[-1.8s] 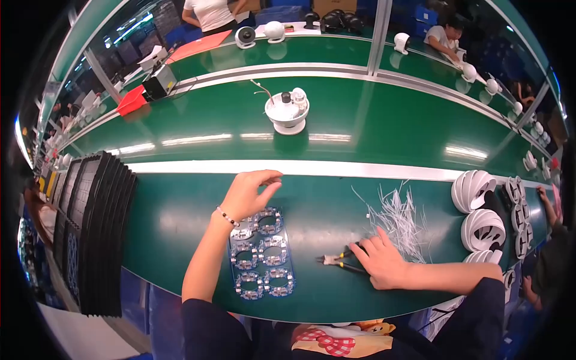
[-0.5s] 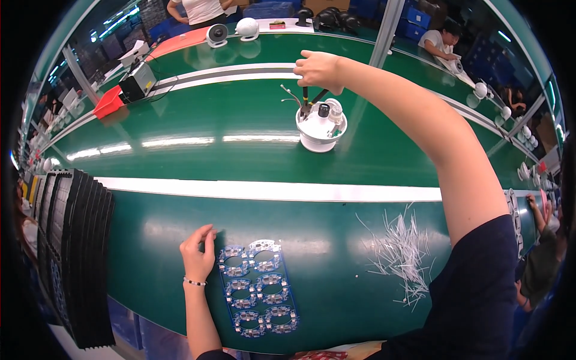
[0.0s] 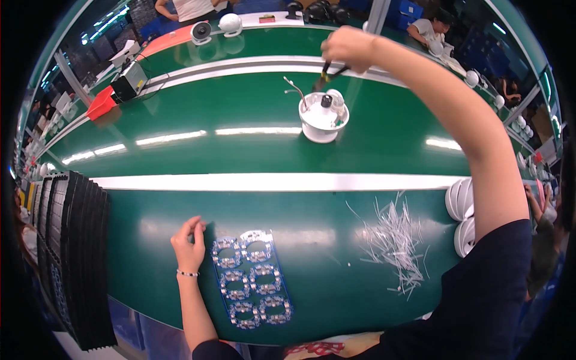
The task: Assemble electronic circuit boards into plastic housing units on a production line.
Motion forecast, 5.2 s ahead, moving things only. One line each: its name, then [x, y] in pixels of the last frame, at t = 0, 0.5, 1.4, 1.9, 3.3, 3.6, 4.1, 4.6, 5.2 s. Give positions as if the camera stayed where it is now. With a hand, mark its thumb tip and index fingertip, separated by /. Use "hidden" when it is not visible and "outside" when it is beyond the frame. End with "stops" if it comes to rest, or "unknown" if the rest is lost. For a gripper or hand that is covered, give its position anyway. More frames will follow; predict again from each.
black and yellow cutting pliers: [326, 76] [313, 297] [313, 256] stops
left hand: [197, 225]/[198, 218] [248, 244]/[249, 238] [234, 245]/[235, 240] [273, 226]/[283, 215] [233, 232]/[235, 229] [237, 240]/[238, 236] [260, 235]/[263, 223] [247, 230]/[246, 228] [256, 232]/[255, 227]
right hand: [356, 62]/[339, 59] [334, 302]/[325, 279] [305, 293]/[309, 259] [277, 325]/[262, 299] stops

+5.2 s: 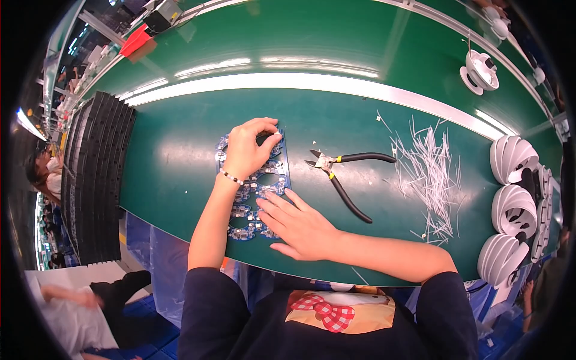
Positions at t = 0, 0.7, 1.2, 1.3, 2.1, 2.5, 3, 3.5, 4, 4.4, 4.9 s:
left hand: [274, 134]/[274, 129] [273, 142]/[274, 136] [268, 138]/[268, 134] [260, 131]/[264, 130] [256, 149]/[256, 147] [269, 171]/[274, 162] [274, 176]/[276, 171] [272, 173]/[274, 170] [273, 177]/[278, 171] [271, 186]/[273, 183] [231, 149]/[236, 134]
right hand: [273, 247]/[263, 213] [273, 247]/[262, 214] [272, 251]/[259, 217] [272, 251]/[259, 217] [271, 255]/[257, 219] stops

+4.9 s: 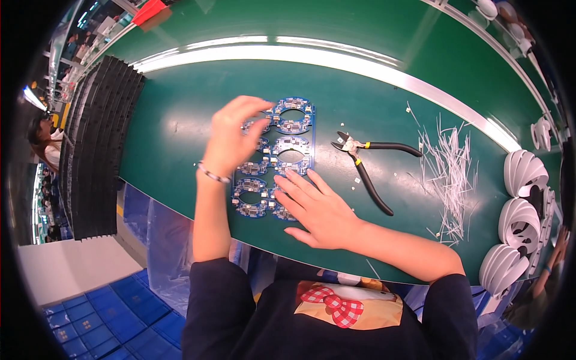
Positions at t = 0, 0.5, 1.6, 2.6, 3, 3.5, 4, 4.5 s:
left hand: [263, 120]/[271, 105] [253, 120]/[252, 118] [245, 107]/[246, 103] [272, 140]/[277, 130] [263, 145]/[267, 140] [277, 143]/[284, 134] [277, 147]/[276, 143] [301, 140]/[306, 135]

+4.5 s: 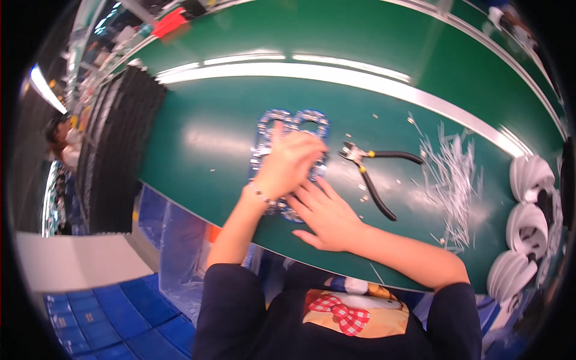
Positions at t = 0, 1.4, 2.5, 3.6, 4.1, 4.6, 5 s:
left hand: [313, 152]/[318, 147] [260, 167]/[261, 160] [258, 157]/[260, 151] [271, 152]/[272, 147] [273, 151]/[273, 148] [272, 148]/[274, 143] [287, 165]/[289, 159]

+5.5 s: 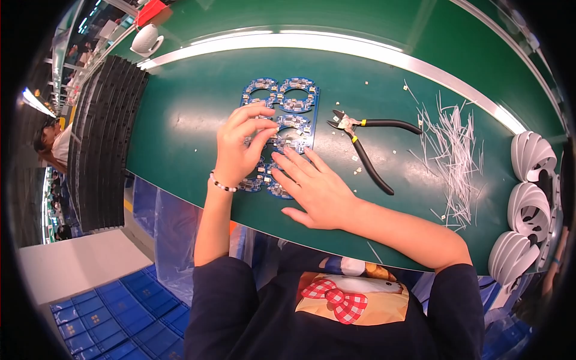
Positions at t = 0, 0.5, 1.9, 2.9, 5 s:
left hand: [271, 128]/[272, 123] [262, 135]/[262, 129] [281, 135]/[282, 133] [278, 170]/[280, 162] [241, 126]/[242, 124]
right hand: [287, 210]/[278, 170] [287, 209]/[276, 169] [288, 209]/[276, 185] [294, 220]/[281, 206] [291, 221]/[283, 207]

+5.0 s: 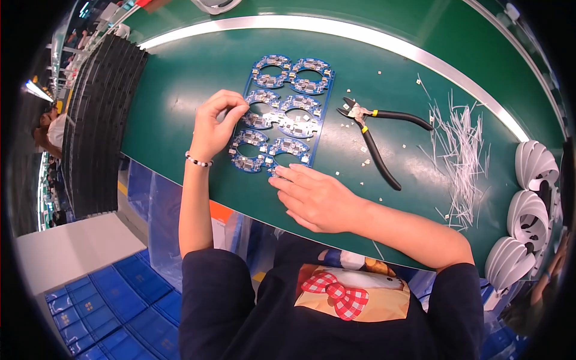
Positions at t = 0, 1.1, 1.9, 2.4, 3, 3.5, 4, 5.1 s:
left hand: [245, 108]/[246, 106] [246, 127]/[248, 124] [259, 146]/[260, 142] [258, 147]/[262, 143] [279, 146]/[300, 130] [270, 149]/[271, 146] [304, 156]/[315, 150] [297, 162]/[300, 158]

